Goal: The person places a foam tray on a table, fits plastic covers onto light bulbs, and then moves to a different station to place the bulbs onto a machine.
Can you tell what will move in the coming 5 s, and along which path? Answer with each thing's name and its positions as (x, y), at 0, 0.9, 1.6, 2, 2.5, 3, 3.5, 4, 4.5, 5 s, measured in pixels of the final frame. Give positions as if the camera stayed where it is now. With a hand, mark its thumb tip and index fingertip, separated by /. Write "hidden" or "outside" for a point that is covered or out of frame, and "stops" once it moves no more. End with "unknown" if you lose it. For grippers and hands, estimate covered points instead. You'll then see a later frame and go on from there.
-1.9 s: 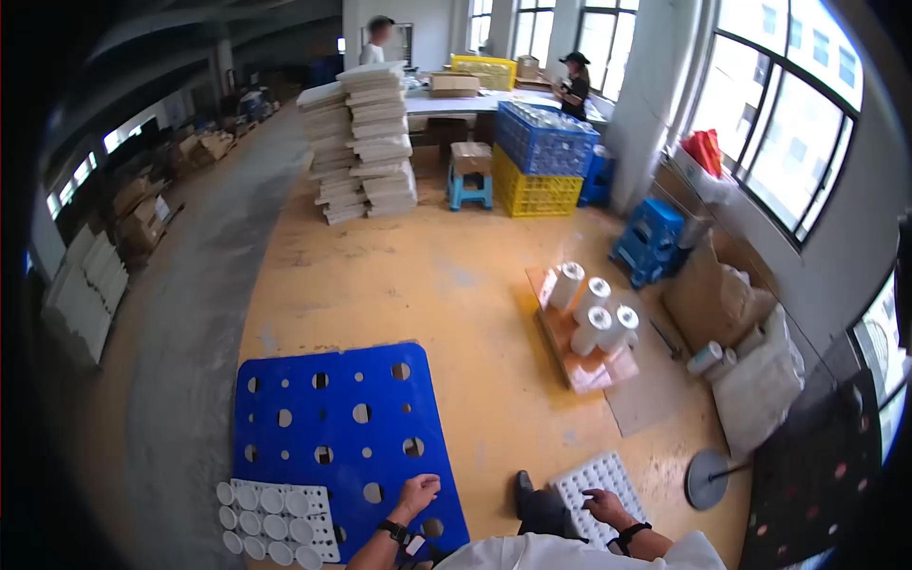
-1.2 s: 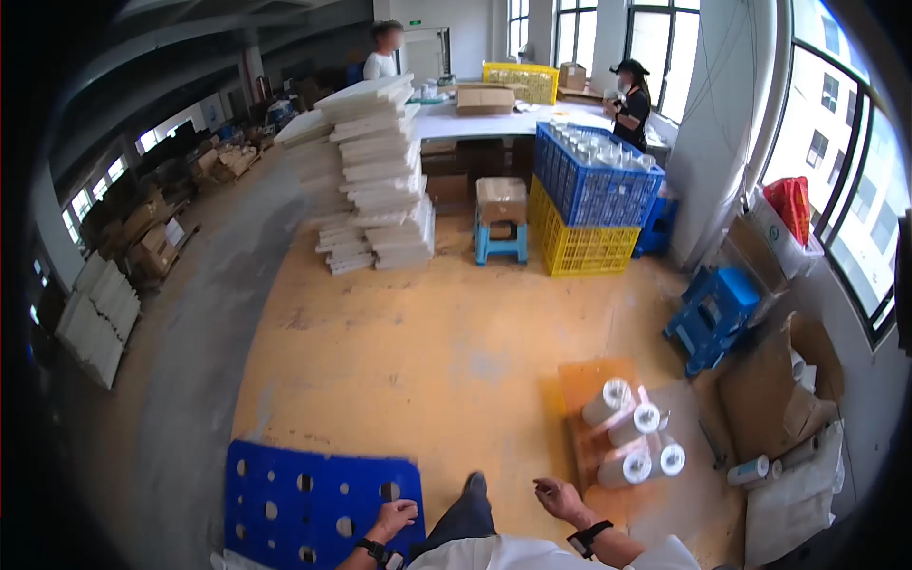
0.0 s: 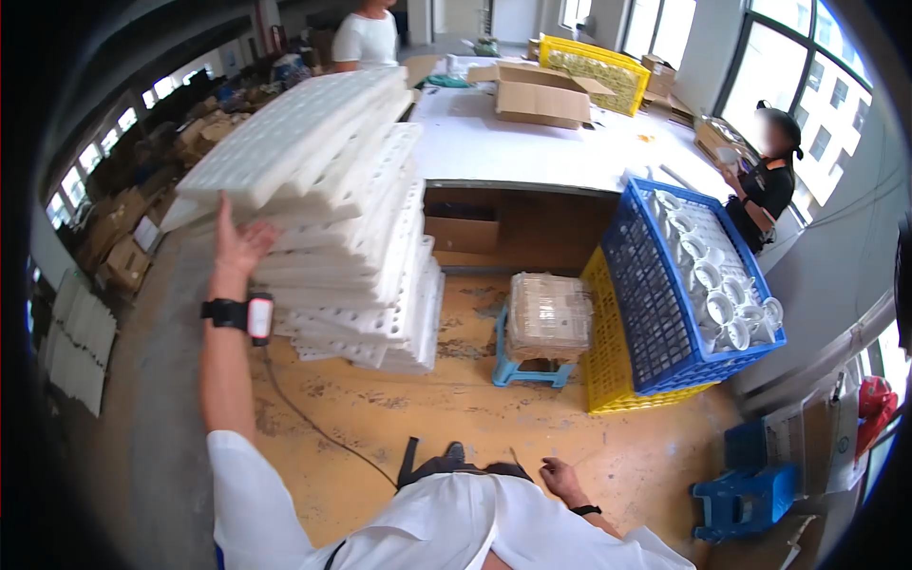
white foam tray with holes: (292, 131) (516, 98) (546, 173) stops
white light bulb body: hidden hidden (648, 172) (648, 172) (648, 172) (644, 172) (596, 133) (560, 137) (551, 141) (544, 138)
left hand: (226, 191)/(251, 221) (456, 147)/(453, 149) (494, 173)/(494, 178) (497, 169)/(492, 174) (515, 166)/(510, 154) (514, 169)/(511, 156) (585, 132)/(582, 134) (567, 148)/(566, 144) (557, 149)/(552, 146) (549, 145)/(544, 144)
right hand: (541, 470)/(543, 460) (551, 314)/(551, 313) (513, 274)/(517, 283) (563, 217)/(568, 223) (655, 168)/(658, 167) (648, 180)/(651, 180) (590, 140)/(591, 144) (626, 168)/(634, 157) (632, 181)/(641, 166) (615, 149)/(625, 139)

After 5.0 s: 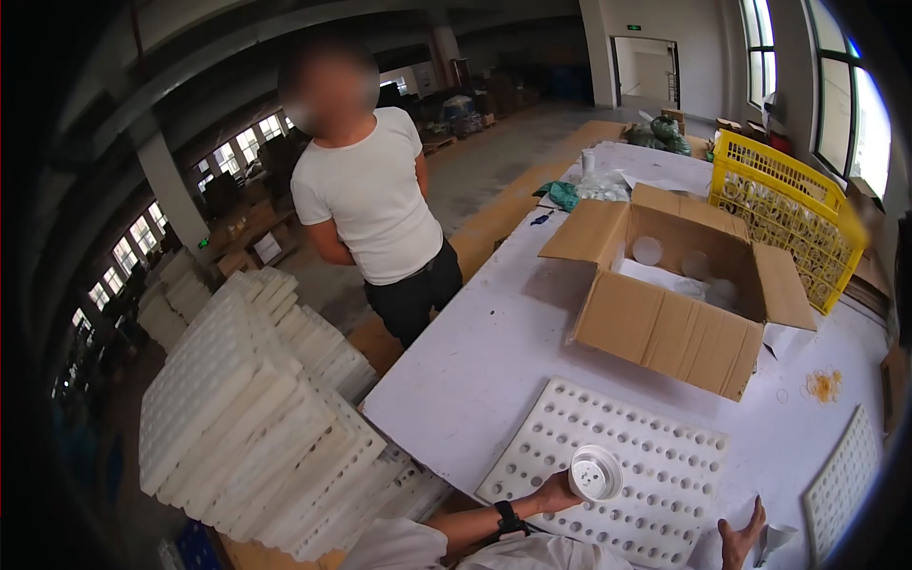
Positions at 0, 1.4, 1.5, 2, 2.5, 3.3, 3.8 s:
white light bulb body: (593, 475) (598, 465) (598, 463) (602, 450) (602, 456) (635, 450) (632, 456)
translucent plastic bulb cover: (717, 549) (614, 466) (614, 464) (614, 446) (607, 454) (631, 467) (623, 468)
left hand: (587, 497)/(592, 480) (588, 478)/(592, 454) (590, 477)/(594, 453) (598, 482)/(611, 451) (590, 438)/(605, 439) (624, 463)/(637, 440) (625, 470)/(630, 436)
right hand: (719, 521)/(758, 495) (595, 510)/(620, 440) (594, 508)/(621, 439) (604, 479)/(623, 436) (603, 486)/(608, 450) (644, 473)/(655, 437) (635, 470)/(652, 443)

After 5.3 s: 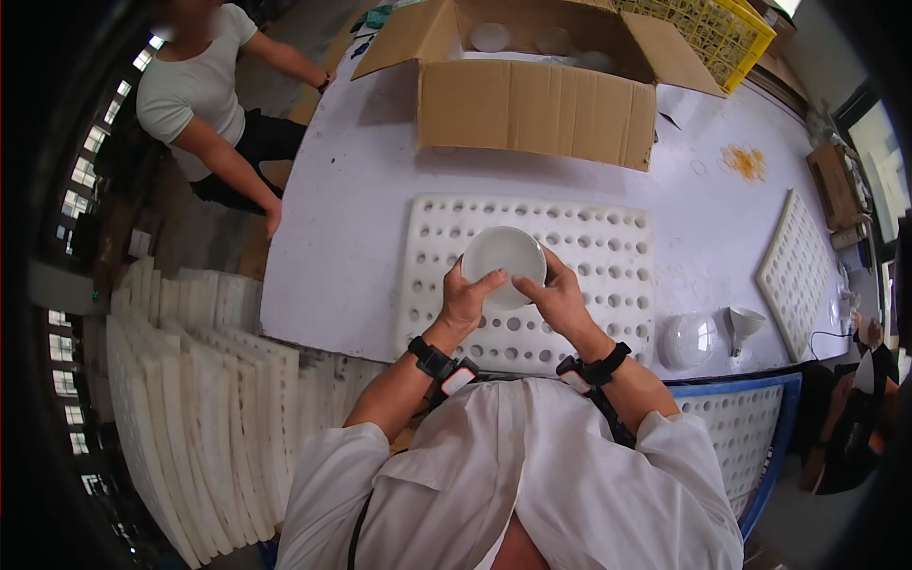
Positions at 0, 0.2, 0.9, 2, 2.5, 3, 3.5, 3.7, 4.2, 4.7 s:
white light bulb body: (503, 268) (500, 258) (491, 286) (442, 218) stops
translucent plastic bulb cover: (503, 266) (487, 254) (485, 284) (443, 215) stops
white light bulb body: (742, 326) (742, 326) (742, 326) (742, 326) (741, 323) (726, 294) (701, 250) (686, 227) (576, 293) (575, 292)
left hand: (504, 272)/(496, 250) (473, 249)/(491, 244) (476, 282)/(484, 269) (447, 215)/(441, 208) (434, 214)/(432, 215) (427, 244)/(418, 249) (425, 251)/(417, 257) (452, 286)/(455, 286) (439, 241)/(440, 245) (439, 239)/(438, 246)
right hand: (517, 279)/(526, 238) (507, 285)/(522, 231) (495, 325)/(511, 257) (689, 347)/(702, 331) (732, 342)/(740, 338) (558, 210)/(554, 203) (601, 220)/(594, 213) (654, 264)/(653, 258) (554, 326)/(555, 313) (550, 325)/(554, 321)

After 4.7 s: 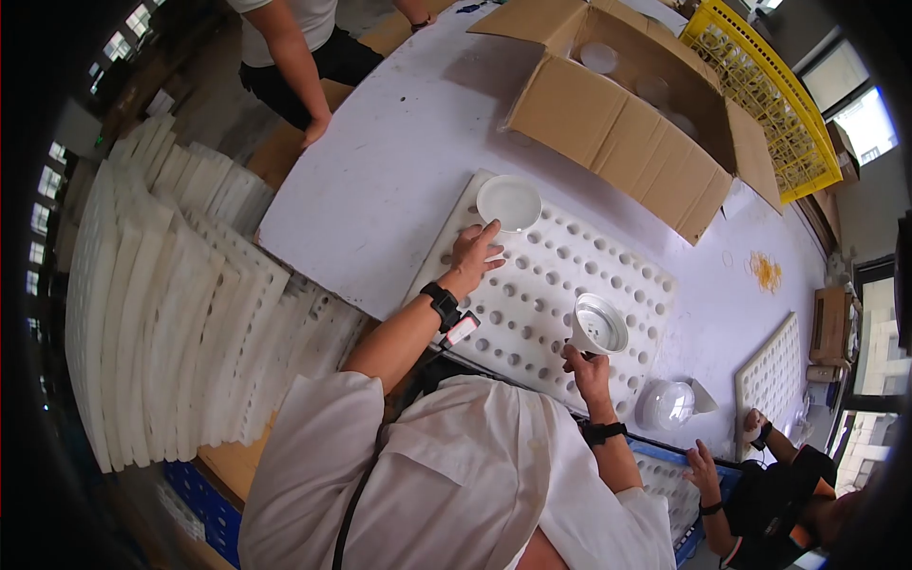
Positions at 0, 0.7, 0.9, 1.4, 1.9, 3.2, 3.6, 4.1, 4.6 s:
white light bulb body: (509, 205) (511, 207) (508, 200) (476, 189) stops
translucent plastic bulb cover: (509, 202) (511, 204) (507, 197) (476, 186) stops
white light bulb body: (598, 326) (591, 321) (591, 320) (593, 322) (594, 321) (584, 315) (496, 309) (530, 310) (549, 300)
left hand: (498, 224)/(484, 229) (516, 202)/(502, 197) (512, 196)/(502, 190) (480, 183)/(471, 179) (477, 189)/(467, 187) (515, 291)/(512, 287) (513, 346)/(498, 308) (539, 345)/(531, 321) (538, 334)/(542, 318)
right hand: (568, 348)/(570, 345) (561, 344)/(563, 334) (560, 344)/(562, 336) (562, 342)/(565, 333) (563, 343)/(563, 333) (558, 339)/(557, 339) (496, 337)/(496, 323) (524, 346)/(525, 342) (653, 405)/(664, 395)

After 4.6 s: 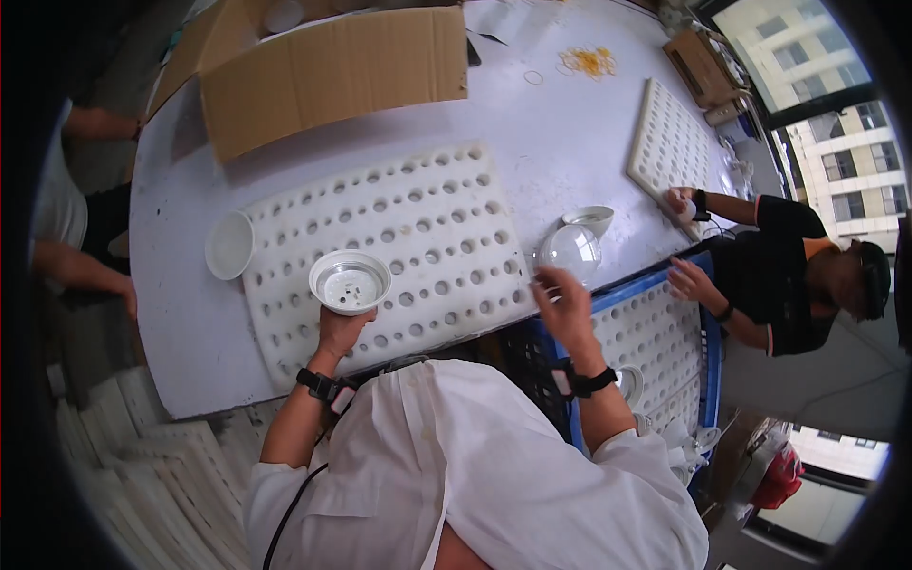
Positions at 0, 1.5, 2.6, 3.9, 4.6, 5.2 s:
white light bulb body: (349, 284) (404, 288) (403, 284) (390, 290) (388, 286) (392, 297)
translucent plastic bulb cover: (570, 252) (418, 283) (432, 270) (417, 308) (402, 308) (401, 298)
left hand: (374, 313)/(368, 295) (403, 305)/(390, 286) (399, 300)/(386, 278) (388, 335)/(378, 273) (397, 317)/(386, 268) (391, 296)/(381, 257)
right hand: (535, 288)/(540, 269) (426, 347)/(412, 250) (429, 275)/(431, 245) (412, 333)/(413, 258) (405, 322)/(393, 273) (400, 300)/(396, 258)

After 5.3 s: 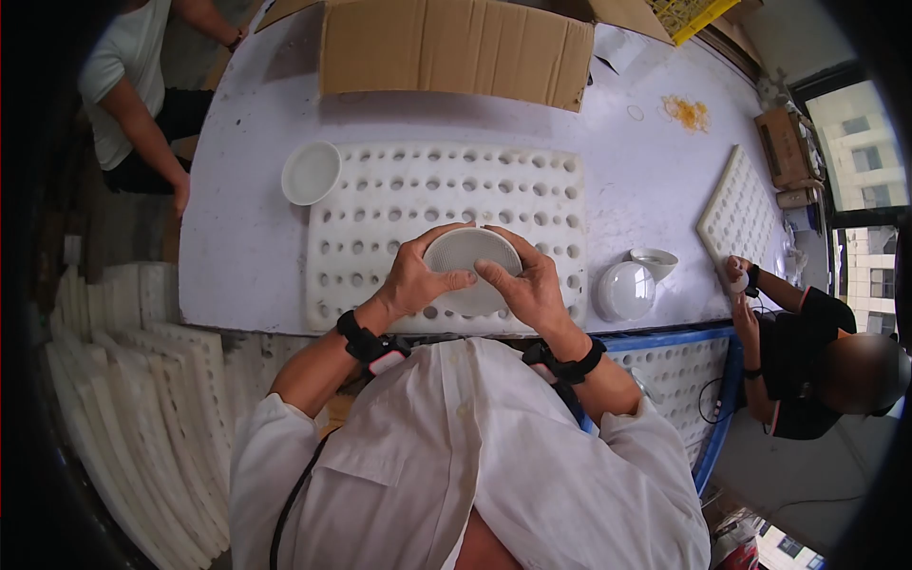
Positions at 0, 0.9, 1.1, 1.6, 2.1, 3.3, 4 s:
white light bulb body: (472, 268) (468, 267) (466, 268) (484, 246) (460, 222) (388, 164) (380, 164)
translucent plastic bulb cover: (472, 271) (453, 256) (451, 256) (476, 231) (457, 220) (389, 162) (380, 161)
left hand: (470, 272)/(471, 233) (458, 232)/(477, 203) (449, 224)/(472, 204) (448, 199)/(442, 172) (427, 212)/(438, 200) (388, 161)/(378, 150) (420, 309)/(416, 253)
right hand: (479, 267)/(488, 227) (453, 314)/(472, 222) (458, 312)/(469, 228) (516, 253)/(466, 254) (488, 243)/(482, 219) (568, 265)/(570, 251) (649, 289)/(651, 287)

